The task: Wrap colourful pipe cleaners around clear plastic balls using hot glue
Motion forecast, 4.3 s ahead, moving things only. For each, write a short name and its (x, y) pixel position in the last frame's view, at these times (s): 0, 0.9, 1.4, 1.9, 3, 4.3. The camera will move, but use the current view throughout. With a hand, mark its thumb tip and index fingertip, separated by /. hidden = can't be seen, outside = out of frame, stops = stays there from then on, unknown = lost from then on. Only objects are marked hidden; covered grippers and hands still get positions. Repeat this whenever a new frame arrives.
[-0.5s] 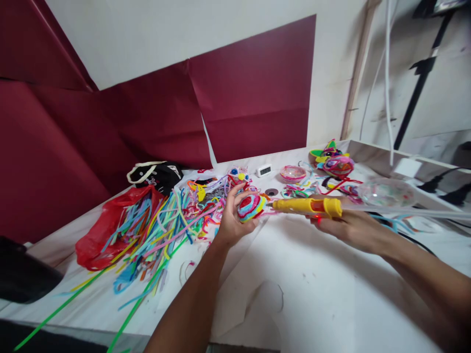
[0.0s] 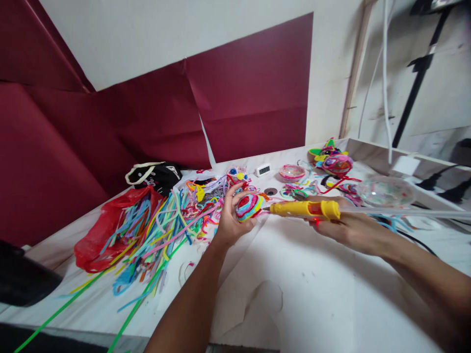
ball wrapped in colourful pipe cleaners: (249, 207) (250, 207) (250, 206) (243, 203) (267, 216) (272, 221)
yellow hot glue gun: (308, 210) (309, 207) (309, 206) (293, 223) (299, 242) (299, 242)
pink pipe cleaner: (265, 213) (267, 213) (267, 212) (265, 208) (296, 230) (293, 219)
left hand: (260, 219)/(243, 184) (259, 220)/(244, 186) (259, 219)/(244, 185) (250, 218)/(233, 181) (278, 233)/(269, 193) (280, 238)/(271, 194)
right hand: (316, 223)/(311, 224) (316, 220)/(314, 224) (316, 219)/(319, 222) (301, 232)/(296, 219) (291, 241)/(294, 241) (289, 223)/(295, 224)

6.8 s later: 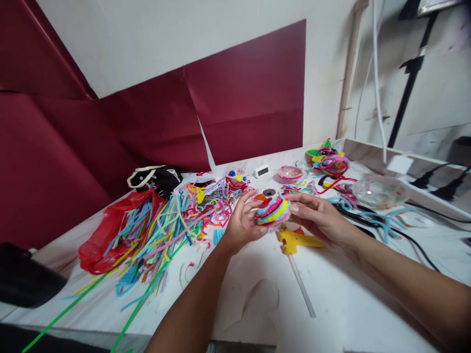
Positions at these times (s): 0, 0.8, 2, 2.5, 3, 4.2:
ball wrapped in colourful pipe cleaners: (273, 211) (268, 213) (264, 215) stops
pink pipe cleaner: (280, 222) (280, 215) (281, 211) (280, 220) (282, 228) (282, 220)
left hand: (269, 230)/(256, 192) (279, 227)/(262, 197) (276, 225)/(261, 198) (275, 231)/(261, 197) (276, 237)/(265, 199) (272, 232)/(259, 198)
right hand: (289, 208)/(285, 200) (279, 223)/(281, 205) (280, 220)/(282, 209) (283, 220)/(287, 227) (285, 229)/(289, 240) (296, 215)/(288, 219)

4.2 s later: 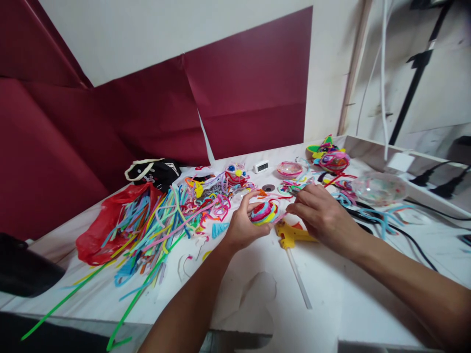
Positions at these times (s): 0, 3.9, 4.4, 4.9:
ball wrapped in colourful pipe cleaners: (265, 212) (252, 201) stops
yellow hot glue gun: (289, 234) hidden (323, 215) hidden
pink pipe cleaner: (281, 215) (276, 206) stops
left hand: (271, 227)/(259, 193) (262, 220)/(240, 183) stops

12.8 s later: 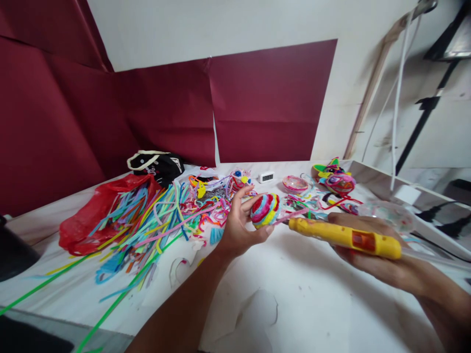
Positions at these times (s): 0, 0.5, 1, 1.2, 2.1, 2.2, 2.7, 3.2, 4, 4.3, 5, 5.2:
ball wrapped in colourful pipe cleaners: (265, 210) (266, 211) (263, 209) (264, 211) (280, 223) (281, 224) (286, 226) (287, 228) (292, 240) (293, 242) (293, 224) (292, 217)
yellow hot glue gun: (344, 236) (318, 245) (299, 251) (293, 253) (297, 259) stops
pink pipe cleaner: (290, 216) (289, 214) (286, 213) (288, 216) (299, 230) (301, 229) (301, 233) (302, 236) (307, 249) (304, 256) (300, 235) (296, 226)
left hand: (274, 228)/(254, 189) (274, 230)/(254, 189) (272, 226)/(251, 187) (273, 228)/(253, 188) (288, 242)/(270, 200) (290, 244)/(272, 201) (291, 248)/(275, 202) (291, 252)/(277, 203) (292, 267)/(286, 208) (293, 268)/(286, 204) (287, 241)/(272, 198) (281, 226)/(271, 202)

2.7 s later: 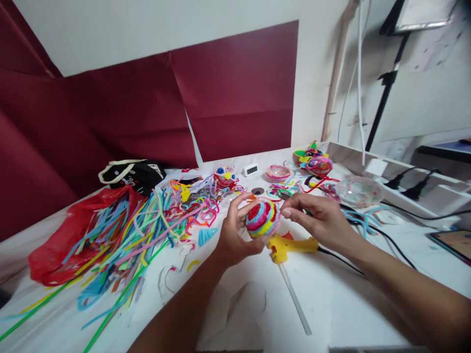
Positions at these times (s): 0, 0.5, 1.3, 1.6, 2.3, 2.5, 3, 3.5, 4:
ball wrapped in colourful pipe cleaners: (263, 219) (264, 220) (269, 231) (269, 233) (268, 215) (268, 208) (264, 212) (261, 216) (261, 217)
pink pipe cleaner: (277, 223) (278, 226) (284, 237) (280, 244) (275, 226) (272, 216) (270, 221) (273, 223) (274, 222)
left hand: (269, 239)/(251, 196) (269, 242)/(252, 197) (271, 257)/(261, 201) (270, 258)/(260, 197) (261, 234)/(247, 193) (257, 220)/(248, 197) (268, 224)/(254, 199) (272, 227)/(253, 200) (271, 229)/(252, 199)
right hand: (282, 212)/(282, 215) (282, 213)/(284, 218) (287, 231)/(285, 212) (288, 232)/(270, 213) (283, 219)/(265, 206) (283, 212)/(270, 200) (272, 221)/(265, 200) (271, 225)/(264, 204) (271, 226)/(265, 206)

